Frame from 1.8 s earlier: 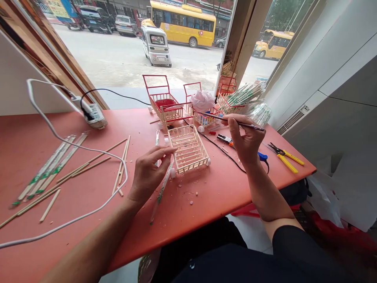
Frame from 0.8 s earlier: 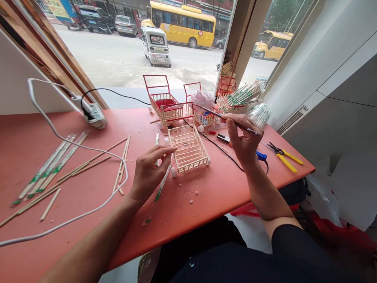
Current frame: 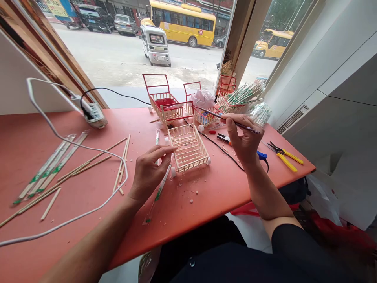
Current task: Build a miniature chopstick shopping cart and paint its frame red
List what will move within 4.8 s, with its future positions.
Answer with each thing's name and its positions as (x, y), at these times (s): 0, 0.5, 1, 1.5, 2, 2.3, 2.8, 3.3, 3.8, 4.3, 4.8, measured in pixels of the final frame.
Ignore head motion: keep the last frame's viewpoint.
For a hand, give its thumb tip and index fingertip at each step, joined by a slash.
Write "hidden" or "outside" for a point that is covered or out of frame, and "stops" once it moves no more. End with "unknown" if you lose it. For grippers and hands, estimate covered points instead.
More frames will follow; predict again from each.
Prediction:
thin paintbrush: (226, 119) (227, 119) (215, 122) (195, 128) (216, 124) (205, 126) (215, 124) (210, 127) (214, 124) (214, 125) (205, 125)
right hand: (229, 120)/(220, 119) (230, 118)/(220, 118) (219, 124)/(210, 123) (201, 134)/(193, 132) (216, 125)/(210, 125) (209, 131)/(203, 131) (218, 125)/(212, 127) (213, 129)/(206, 130) (218, 128)/(209, 128) (218, 126)/(211, 128) (212, 132)/(203, 131)

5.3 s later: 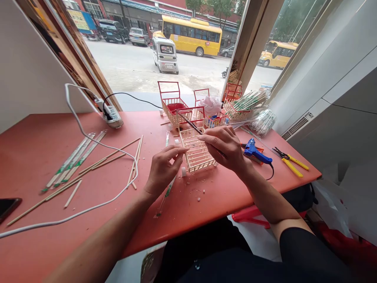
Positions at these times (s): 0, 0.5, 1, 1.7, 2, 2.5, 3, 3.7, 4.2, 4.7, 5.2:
thin paintbrush: (200, 134) (201, 137) (202, 138) (203, 139) (206, 145) (205, 145) (205, 144) (205, 142) (208, 144) (208, 143) (205, 146)
right hand: (207, 142)/(196, 140) (207, 144)/(198, 143) (209, 144)/(201, 144) (212, 144)/(202, 145) (213, 146)/(204, 149) (212, 147)/(202, 149) (211, 147)/(202, 150) (211, 145)/(201, 146) (211, 144)/(203, 148) (212, 145)/(203, 147) (210, 147)/(200, 149)

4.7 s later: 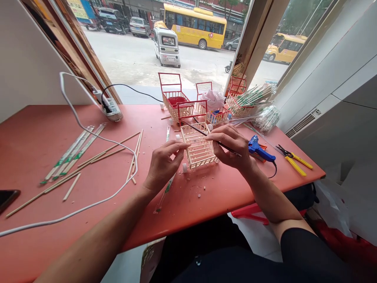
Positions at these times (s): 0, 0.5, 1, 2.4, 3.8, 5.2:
thin paintbrush: (210, 138) (207, 142) (237, 129) (236, 125) (241, 125) (233, 126)
right hand: (215, 141)/(205, 142) (212, 143)/(202, 145) (240, 128)/(231, 133) (238, 122)/(229, 127) (244, 121)/(234, 125) (234, 124)/(227, 129)

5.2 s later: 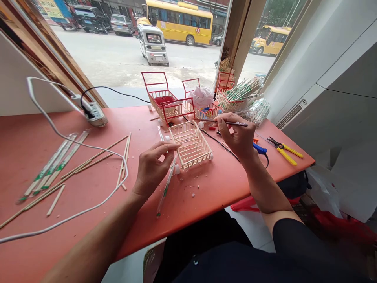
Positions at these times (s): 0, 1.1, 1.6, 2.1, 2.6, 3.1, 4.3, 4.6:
thin paintbrush: (220, 121) (225, 119) (205, 131) (207, 129) (209, 127) (219, 121) (196, 80) (181, 89)
right hand: (220, 118)/(214, 124) (227, 115)/(219, 122) (206, 130)/(200, 133) (208, 128)/(201, 131) (209, 126)/(203, 128) (220, 119)/(213, 123) (194, 69)/(195, 78) (174, 85)/(178, 88)

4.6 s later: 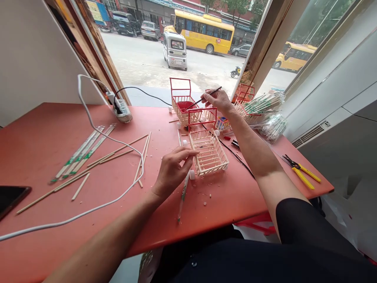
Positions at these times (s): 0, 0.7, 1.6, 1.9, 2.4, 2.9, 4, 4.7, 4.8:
thin paintbrush: (204, 98) (203, 101) (211, 95) (242, 97) (227, 142) (224, 142) (243, 146) (245, 147) (246, 150)
right hand: (199, 94)/(202, 97) (197, 101)/(199, 102) (210, 95)/(209, 96) (250, 102)/(244, 100) (232, 146)/(226, 147) (227, 147)/(223, 148) (244, 148)/(237, 149) (245, 149)/(236, 151) (246, 150)/(238, 153)

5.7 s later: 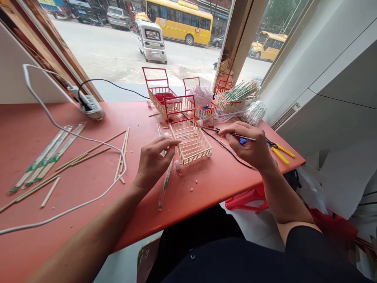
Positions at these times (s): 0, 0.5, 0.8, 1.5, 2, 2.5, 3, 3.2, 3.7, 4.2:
thin paintbrush: (226, 132) (232, 133) (222, 128) (226, 130) (230, 136) (241, 147) (250, 148) (257, 137) (245, 120) (241, 118)
right hand: (226, 134)/(219, 138) (231, 135)/(223, 138) (220, 128)/(214, 132) (225, 132)/(219, 134) (229, 138)/(222, 140) (239, 149)/(231, 151) (247, 150)/(240, 154) (254, 134)/(244, 141) (243, 112)/(239, 124) (242, 109)/(235, 119)

